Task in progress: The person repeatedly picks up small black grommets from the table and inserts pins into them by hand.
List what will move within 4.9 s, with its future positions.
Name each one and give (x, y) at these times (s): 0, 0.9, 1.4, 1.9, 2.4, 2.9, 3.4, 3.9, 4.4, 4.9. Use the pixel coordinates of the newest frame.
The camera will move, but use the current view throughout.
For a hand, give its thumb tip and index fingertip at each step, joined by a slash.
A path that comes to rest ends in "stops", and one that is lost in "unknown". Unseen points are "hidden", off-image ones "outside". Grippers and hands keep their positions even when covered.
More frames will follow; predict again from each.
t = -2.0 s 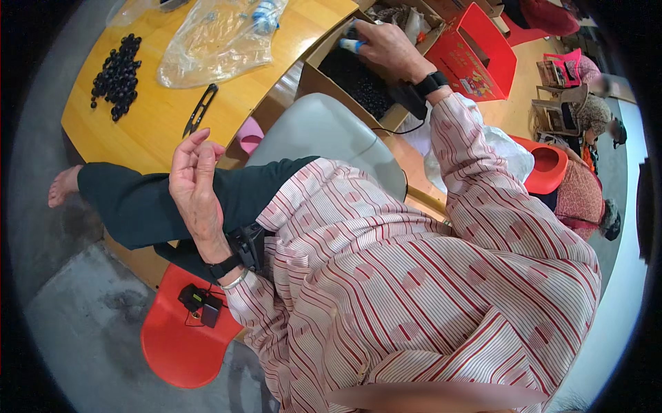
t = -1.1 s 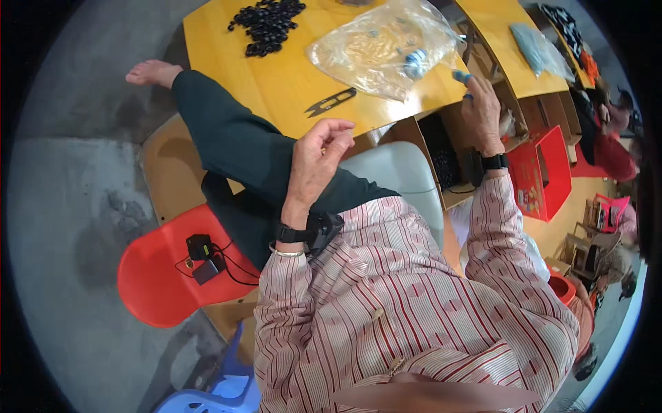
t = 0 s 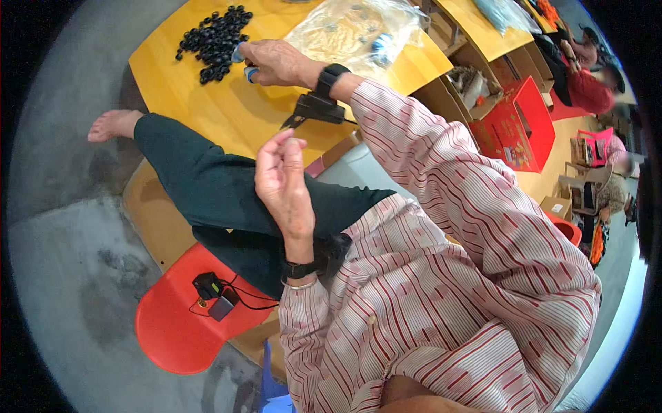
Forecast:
small black grommet: hidden (302, 147) (315, 148) (310, 149) (302, 146) (297, 149) (289, 148) (294, 144) stops
left hand: (288, 145)/(287, 134) (298, 146)/(295, 134) (308, 151)/(306, 139) (306, 152)/(304, 139) (308, 150)/(297, 132) (306, 157)/(292, 135) (288, 157)/(286, 133) (288, 154)/(291, 131) stops
right hand: (249, 76)/(243, 59) (337, 79)/(323, 62) (343, 36)/(336, 23) (353, 38)/(339, 21) (318, 57)/(306, 45) (323, 54)/(324, 48) (319, 109)/(307, 91) (310, 154)/(293, 133) (309, 164)/(283, 139) (313, 130)/(285, 112)

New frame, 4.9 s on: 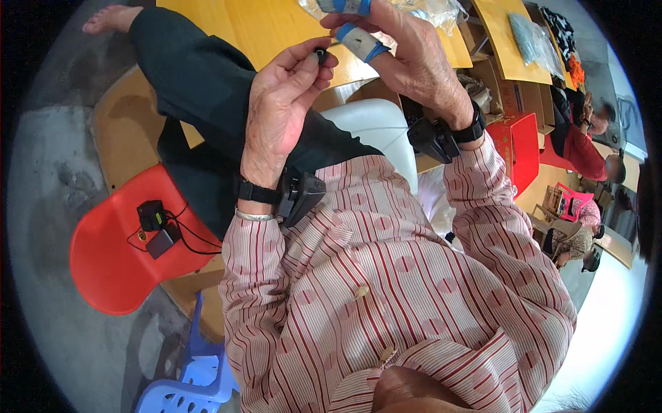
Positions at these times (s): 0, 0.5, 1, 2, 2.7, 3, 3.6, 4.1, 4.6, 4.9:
small black grommet: (320, 55) (320, 57) (325, 68) (352, 83) (316, 55) (304, 53) (300, 55) (313, 58) (326, 65) (328, 66)
left hand: (309, 59)/(323, 43) (319, 62)/(323, 45) (331, 76)/(329, 61) (360, 92)/(353, 76) (324, 58)/(315, 49) (311, 56)/(303, 47) (307, 59)/(299, 48) (314, 61)/(310, 50) (332, 74)/(324, 56) (333, 75)/(326, 59)
right hand: (353, 37)/(337, 5) (373, 64)/(359, 40) (362, 40)/(352, 20) outside (345, 36)/(336, 5) (331, 73)/(330, 38) (345, 70)/(343, 41) (337, 81)/(333, 51) (362, 73)/(356, 37) (356, 62)/(351, 35)

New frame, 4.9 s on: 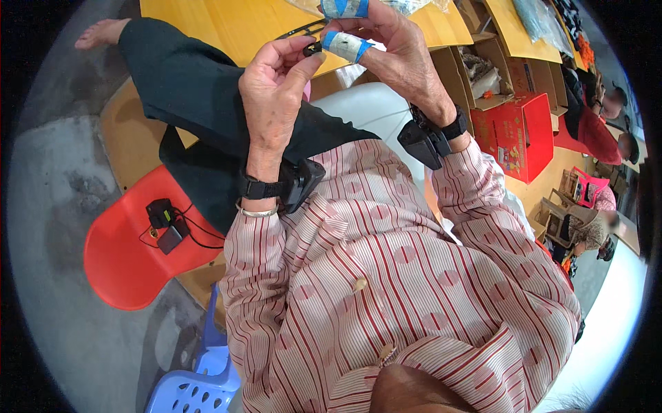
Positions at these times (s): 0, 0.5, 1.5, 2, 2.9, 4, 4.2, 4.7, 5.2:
small black grommet: (311, 49) (310, 52) (310, 58) (309, 51) (321, 47) (321, 56) stops
left hand: (317, 57)/(309, 41) (314, 59)/(306, 46) (318, 63)/(312, 52) (315, 58)/(307, 53) (320, 53)/(323, 47) (313, 52)/(321, 52) (313, 53)/(321, 54) (321, 59)/(319, 64) (320, 57)/(321, 63)
right hand: (336, 40)/(330, 12) (329, 44)/(325, 14) (324, 44)/(327, 25) (335, 58)/(333, 24) (342, 81)/(328, 36) (341, 78)/(328, 40) (340, 79)/(326, 39) (336, 86)/(339, 55) (341, 86)/(341, 53)

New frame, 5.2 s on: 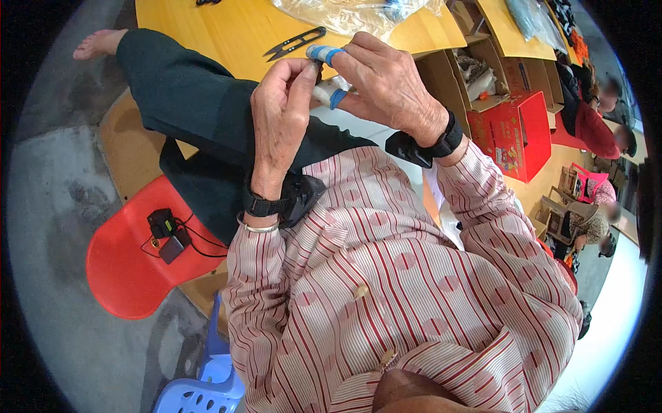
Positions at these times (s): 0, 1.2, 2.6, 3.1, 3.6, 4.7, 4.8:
small black grommet: (317, 68) (321, 75) (320, 89) (317, 90) (320, 86) (343, 84) (406, 55)
left hand: (314, 67)/(316, 73) (315, 71)/(320, 71) (338, 119)/(323, 59) unknown
right hand: (336, 94)/(335, 62) (337, 92)/(330, 66) (328, 109)/(327, 80) (329, 110)/(330, 84) (332, 105)/(329, 78) (361, 94)/(364, 77) (410, 70)/(414, 56)

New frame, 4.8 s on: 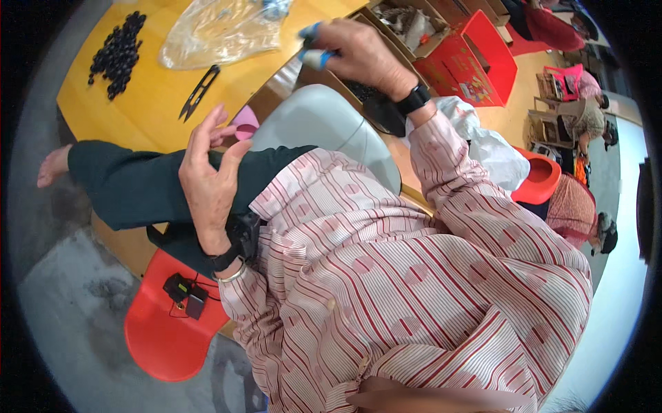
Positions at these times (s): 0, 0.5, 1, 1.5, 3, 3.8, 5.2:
yellow wooden table: (168, 70) (168, 70) (168, 70) (168, 70) (179, 58) (184, 57) (208, 56)
left hand: (248, 138)/(224, 103) (241, 140)/(233, 115) (248, 138)/(240, 122) (264, 148)/(247, 145) (121, 160)/(138, 167) (118, 150)/(141, 144) (112, 96)/(113, 83)
right hand: (320, 56)/(318, 40) (397, 54)/(399, 41) (361, 13)/outside (264, 57)/(225, 51) (351, 14)/(338, 15) (361, 5)/(356, 5) (253, 36)/(245, 21)

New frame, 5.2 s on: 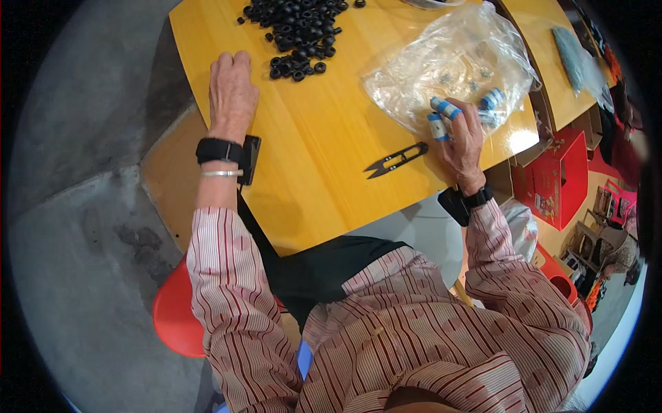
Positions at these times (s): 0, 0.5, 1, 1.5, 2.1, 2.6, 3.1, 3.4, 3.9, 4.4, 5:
small black grommet: hidden (340, 186) (355, 186) (366, 186) (363, 184) (361, 187) (350, 189) (346, 208) (346, 213) (347, 206) hidden
left hand: (245, 75)/(250, 60) (336, 180)/(343, 181) (352, 186)/(357, 180) (358, 181)/(361, 177) (354, 179)/(358, 175) (352, 180)/(356, 174) (357, 186)/(352, 169) (356, 204)/(347, 184) (353, 205)/(347, 189) (352, 202)/(347, 183) (351, 198)/(348, 180)
right hand: (437, 121)/(440, 105) (440, 119)/(439, 104) (483, 86)/(478, 68) (458, 86)/(464, 76) (469, 88)/(473, 78) (481, 89)/(480, 77) (478, 84)/(471, 69) (416, 157)/(414, 136) (373, 196)/(352, 188) (372, 205)/(342, 194) (375, 223)/(356, 209)

